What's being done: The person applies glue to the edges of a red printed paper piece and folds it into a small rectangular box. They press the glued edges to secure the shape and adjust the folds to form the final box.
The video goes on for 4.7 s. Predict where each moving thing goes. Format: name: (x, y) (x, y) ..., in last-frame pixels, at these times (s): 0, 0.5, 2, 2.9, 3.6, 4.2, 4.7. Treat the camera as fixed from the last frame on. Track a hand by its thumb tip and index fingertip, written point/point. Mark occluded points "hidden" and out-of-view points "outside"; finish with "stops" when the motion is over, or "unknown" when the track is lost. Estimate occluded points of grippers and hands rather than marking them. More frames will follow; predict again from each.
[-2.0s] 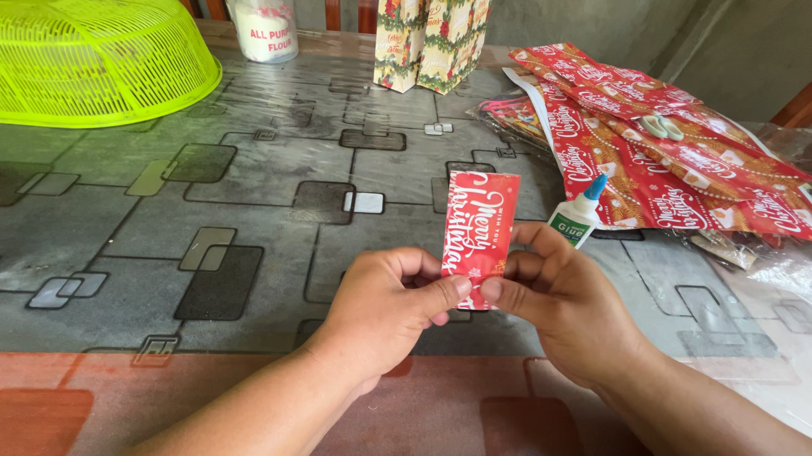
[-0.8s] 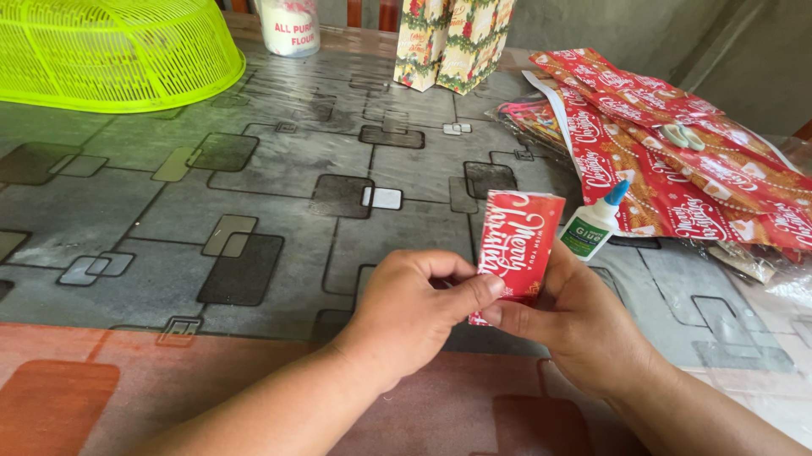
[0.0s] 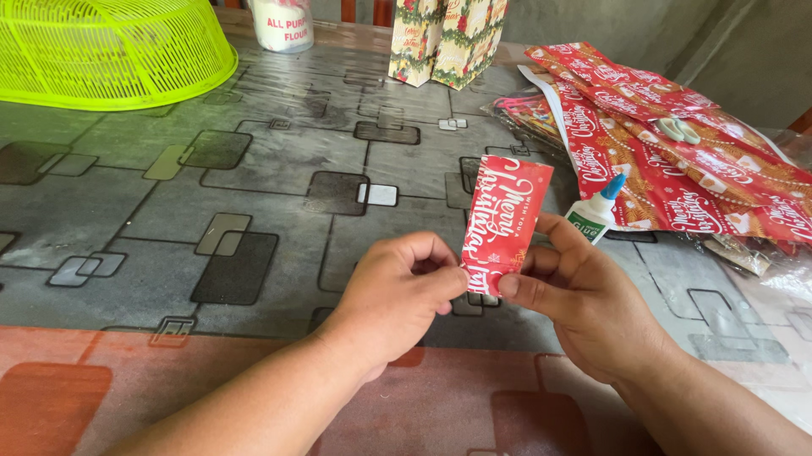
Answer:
small folded red Christmas paper box: (504, 228) (490, 225) (493, 240) (480, 246) (485, 317) (493, 330) (498, 320)
left hand: (466, 279)/(459, 286) (465, 265)/(456, 281) (480, 290)/(469, 294) (468, 270)/(456, 263) (471, 267)/(470, 265) (478, 268)/(480, 264) (485, 282)/(484, 275)
right hand: (506, 282)/(506, 222) (515, 287)/(500, 232) (510, 277)/(497, 231) (533, 250)/(523, 236) (515, 270)/(502, 263) (526, 270)/(516, 257) (509, 278)/(498, 272)

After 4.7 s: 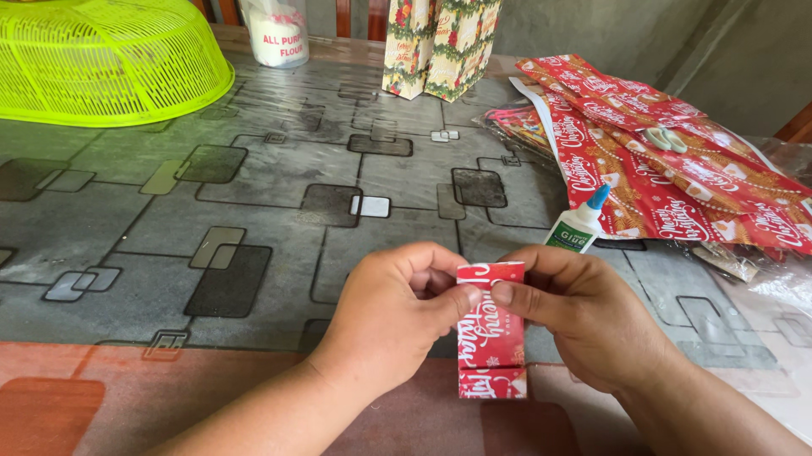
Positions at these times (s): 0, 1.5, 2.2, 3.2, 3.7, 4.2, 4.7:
small folded red Christmas paper box: (491, 331) (480, 332) (475, 346) (485, 357) (471, 348) (466, 336) (456, 347)
left hand: (478, 294)/(477, 286) (466, 289)/(470, 264) (482, 289)/(482, 295) (450, 286)/(465, 284) (460, 286)/(465, 286) (461, 291)/(456, 296) (456, 299)/(448, 301)
right hand: (502, 289)/(491, 283) (512, 289)/(504, 270) (505, 298)/(496, 285) (529, 295)/(513, 286) (507, 300)/(490, 289) (485, 296)/(476, 286) (477, 296)/(468, 297)

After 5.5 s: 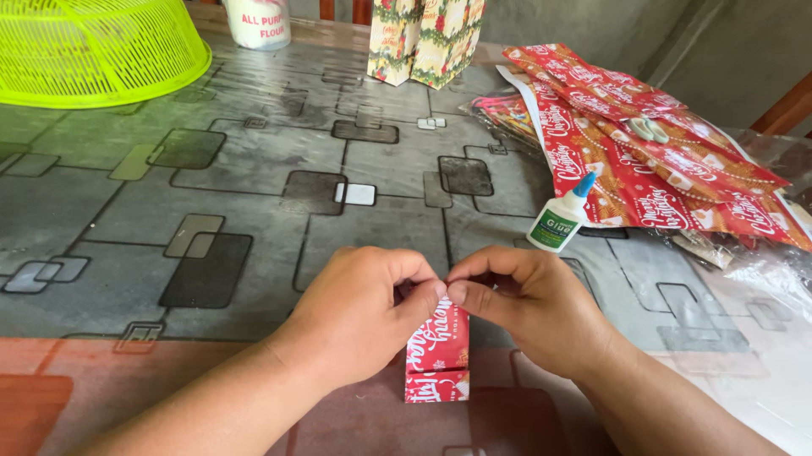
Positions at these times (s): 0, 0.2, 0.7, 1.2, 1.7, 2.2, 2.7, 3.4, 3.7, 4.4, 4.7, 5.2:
small folded red Christmas paper box: (439, 347) (440, 348) (448, 335) (457, 323) (454, 334) (445, 323) (449, 337) (449, 325) (443, 318) (431, 337) (424, 340) (434, 197)
left hand: (434, 292)/(429, 297) (443, 292)/(436, 298) (445, 285)/(439, 296) (442, 275)/(441, 285) (443, 289)/(438, 304) (439, 279)/(431, 288) (447, 278)/(436, 290) (449, 272)/(441, 289) (450, 290)/(446, 228) (440, 284)/(439, 262) (435, 286)/(436, 285) (425, 261)/(437, 241)
right hand: (456, 294)/(448, 287) (460, 298)/(453, 293) (476, 266)/(457, 281) (468, 269)/(462, 282) (454, 284)/(456, 293) (468, 271)/(456, 275) (464, 274)/(459, 286) (475, 266)/(469, 280) (476, 265)/(466, 279) (472, 273)/(464, 255) (469, 291)/(457, 268) (482, 250)/(482, 241)

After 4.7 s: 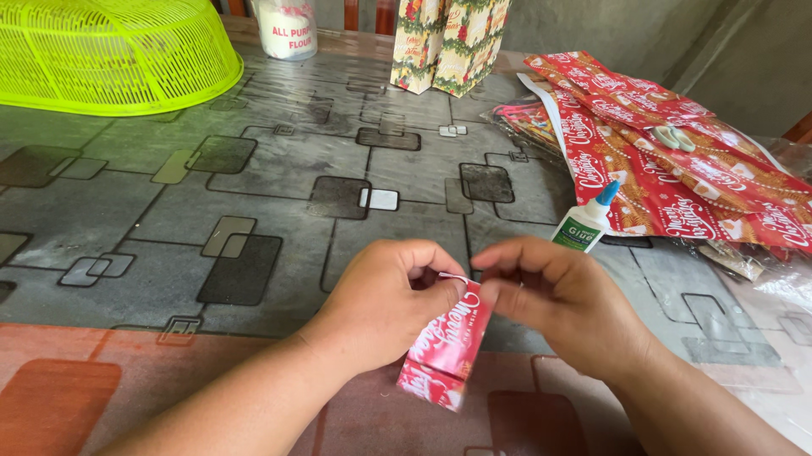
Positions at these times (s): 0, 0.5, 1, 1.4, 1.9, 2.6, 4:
small folded red Christmas paper box: (448, 341) (461, 200) (444, 262) (443, 261) (444, 260) (441, 260) (451, 276)
left hand: (460, 288)/(460, 287) (452, 262)/(465, 243) (423, 304)/(425, 302) (424, 295)/(422, 303) (430, 285)/(416, 272) (425, 289)/(426, 275) (473, 275)/(459, 269)
right hand: (492, 293)/(481, 271) (508, 253)/(508, 244) (478, 305)/(471, 294) (474, 304)/(476, 294) (470, 292)/(479, 292) (463, 290)/(474, 283) (489, 276)/(490, 265)

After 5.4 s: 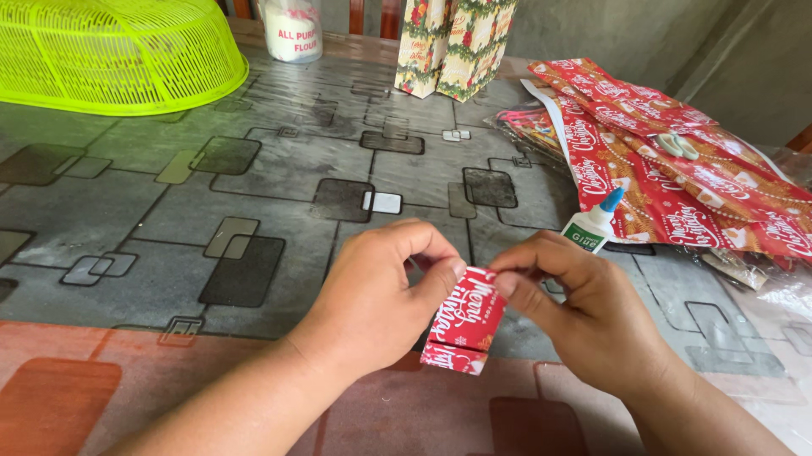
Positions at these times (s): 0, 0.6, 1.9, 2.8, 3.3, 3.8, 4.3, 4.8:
small folded red Christmas paper box: (464, 319) (474, 331) (476, 308) (469, 318) (472, 328) (472, 337) (463, 332) (474, 338)
left hand: (456, 267)/(448, 269) (469, 276)/(461, 278) (468, 270)/(471, 250) (475, 273)/(472, 270) (467, 271)/(477, 257) (467, 267)/(468, 278) (471, 287)/(463, 289) (474, 291)/(471, 293)
right hand: (501, 285)/(494, 275) (490, 281)/(482, 279) (505, 279)/(502, 297) (509, 284)/(498, 269) (516, 282)/(502, 263) (509, 289)/(498, 282) (492, 290)/(482, 288) (501, 290)/(497, 300)

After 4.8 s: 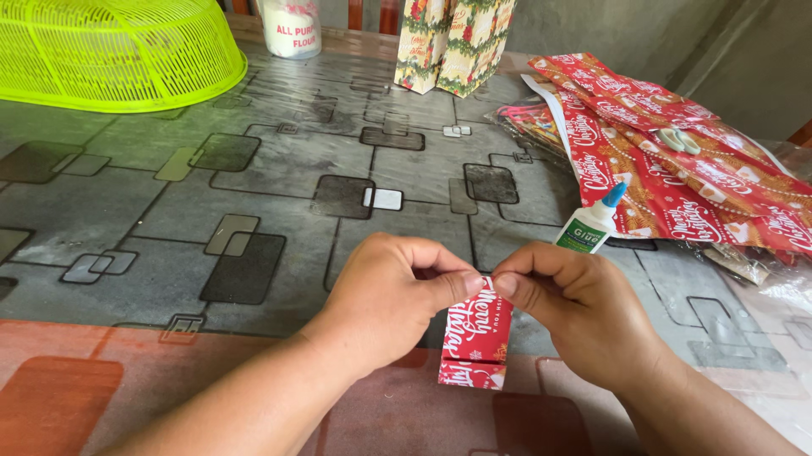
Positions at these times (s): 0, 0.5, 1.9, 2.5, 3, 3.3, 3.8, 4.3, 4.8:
small folded red Christmas paper box: (476, 332) (470, 343) (474, 270) (483, 275) (493, 263) (504, 259) stops
left hand: (476, 284)/(472, 286) (471, 287)/(465, 290) (483, 319)/(452, 224) (484, 305)/(454, 218) (472, 344)/(484, 259) (464, 327)/(475, 275) (464, 305)/(461, 255) (467, 295)/(457, 244) (469, 299)/(470, 235)
right hand: (503, 283)/(498, 293) (490, 289)/(485, 293) (507, 287)/(503, 227) (506, 282)/(504, 221) (530, 265)/(526, 208) (544, 257)/(533, 200) (551, 253)/(539, 196) (550, 256)/(527, 203) (554, 250)/(518, 220)

